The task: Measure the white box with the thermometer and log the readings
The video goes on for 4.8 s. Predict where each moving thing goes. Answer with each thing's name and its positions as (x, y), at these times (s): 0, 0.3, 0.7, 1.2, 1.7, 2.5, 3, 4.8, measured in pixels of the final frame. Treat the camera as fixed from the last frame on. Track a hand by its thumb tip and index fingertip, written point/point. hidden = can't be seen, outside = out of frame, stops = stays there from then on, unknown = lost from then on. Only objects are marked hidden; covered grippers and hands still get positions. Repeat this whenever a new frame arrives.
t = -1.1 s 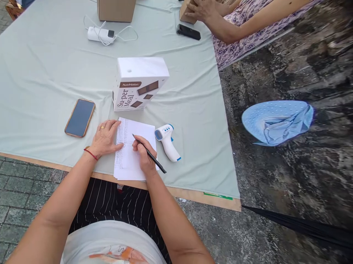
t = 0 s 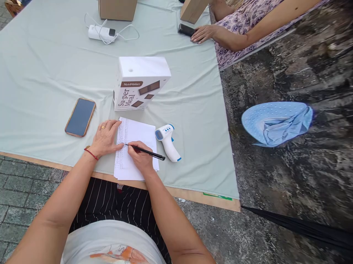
white Super Meal box: (139, 84) (139, 84) (139, 84) (139, 84) (139, 84) (139, 84) (139, 84) (133, 91)
white and blue infrared thermometer: (168, 142) (168, 142) (168, 142) (168, 142) (168, 142) (168, 142) (168, 142) (149, 97)
black pen: (146, 152) (146, 152) (147, 152) (146, 152) (147, 152) (148, 152) (151, 152) (139, 145)
right hand: (130, 146)/(127, 146) (131, 146)/(127, 147) (131, 146)/(128, 147) (131, 147)/(128, 148) (131, 146)/(128, 147) (132, 146)/(129, 147) (135, 146)/(132, 146) (147, 98)/(142, 106)

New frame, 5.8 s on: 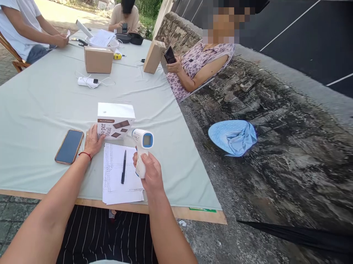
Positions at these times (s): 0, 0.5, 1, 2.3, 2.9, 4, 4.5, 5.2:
white and blue infrared thermometer: (142, 148) (147, 155) (151, 160) (152, 166) stops
black pen: (124, 167) (124, 167) (124, 167) (134, 168) hidden (138, 193) (139, 188) (147, 178)
right hand: (142, 153)/(137, 156) (147, 162)/(140, 160) (149, 170)/(142, 164) (136, 163)/(132, 155) unknown

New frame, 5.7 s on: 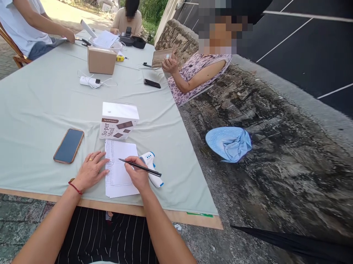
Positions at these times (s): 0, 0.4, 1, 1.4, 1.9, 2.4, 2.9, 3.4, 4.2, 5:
white and blue infrared thermometer: (152, 168) (152, 168) (152, 168) (152, 168) (152, 168) (152, 168) (152, 168) (152, 168) (152, 168) (142, 161)
black pen: (141, 167) (135, 165) (139, 169) (133, 169) (132, 170) (133, 169) (133, 170) (134, 169) (133, 169) (122, 162)
left hand: (107, 170)/(109, 161) (108, 169)/(109, 161) (108, 165)/(109, 161) (110, 165)/(109, 161) (110, 165)/(110, 161) (110, 165)/(110, 161) (110, 166)/(110, 162) (110, 166)/(110, 161) (111, 166)/(110, 161) (108, 161)/(105, 156)
right hand: (125, 163)/(125, 162) (121, 161)/(122, 163) (122, 164)/(123, 163) (119, 165)/(119, 167) (118, 166)/(118, 168) (119, 166)/(119, 167) (119, 166)/(119, 168) (120, 165)/(120, 167) (120, 166)/(121, 168) (142, 162)/(140, 151)

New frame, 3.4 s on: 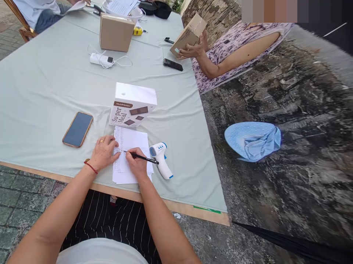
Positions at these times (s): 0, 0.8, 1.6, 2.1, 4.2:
white and blue infrared thermometer: (161, 159) (161, 159) (153, 150) (158, 149) (160, 144)
black pen: (142, 157) (141, 157) (130, 149) stops
left hand: (118, 152)/(117, 147) (118, 152)/(117, 147) (115, 147)/(113, 142) (119, 121)/(113, 105) unknown
right hand: (128, 152)/(128, 154) (128, 153)/(128, 155) (151, 150)/(150, 139) (153, 154)/(157, 151) (152, 150)/(159, 145)

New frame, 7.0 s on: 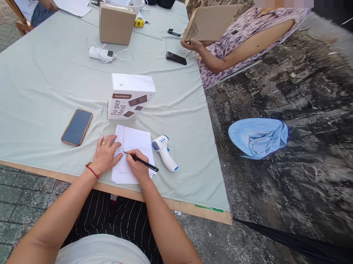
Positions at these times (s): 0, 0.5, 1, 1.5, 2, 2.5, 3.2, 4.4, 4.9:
white and blue infrared thermometer: (164, 152) (164, 152) (164, 152) (164, 152) (164, 152) (164, 152) (163, 145) (140, 111) (148, 136)
black pen: (142, 161) (143, 161) (143, 161) (143, 161) (143, 162) (139, 156) (128, 149) stops
left hand: (120, 153)/(121, 146) (120, 153)/(121, 146) (120, 153)/(121, 146) (120, 153)/(121, 146) (120, 153)/(121, 146) (119, 152)/(119, 146) (117, 107)/(114, 100) (117, 112)/(113, 108) (116, 114)/(106, 101)
right hand: (129, 155)/(127, 155) (130, 155)/(128, 156) (131, 155)/(129, 155) (130, 155)/(128, 156) (130, 155)/(129, 156) (141, 149)/(134, 140) (156, 149)/(158, 149) (137, 112)/(134, 118) (143, 140)/(140, 139)

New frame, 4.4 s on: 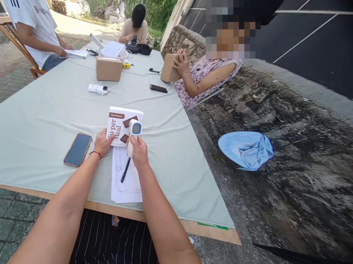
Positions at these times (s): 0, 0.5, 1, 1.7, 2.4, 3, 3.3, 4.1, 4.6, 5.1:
white and blue infrared thermometer: (133, 134) (142, 155) (154, 161) (161, 168) stops
black pen: (126, 169) (126, 169) (126, 169) (130, 168) (147, 179) (143, 177) stops
left hand: (115, 135)/(112, 131) (114, 136)/(105, 125) unknown
right hand: (131, 135)/(129, 139) (137, 158)/(136, 158) (149, 165)/(150, 160) (129, 161)/(130, 154) (138, 170)/(133, 164) (128, 173)/(127, 174) stops

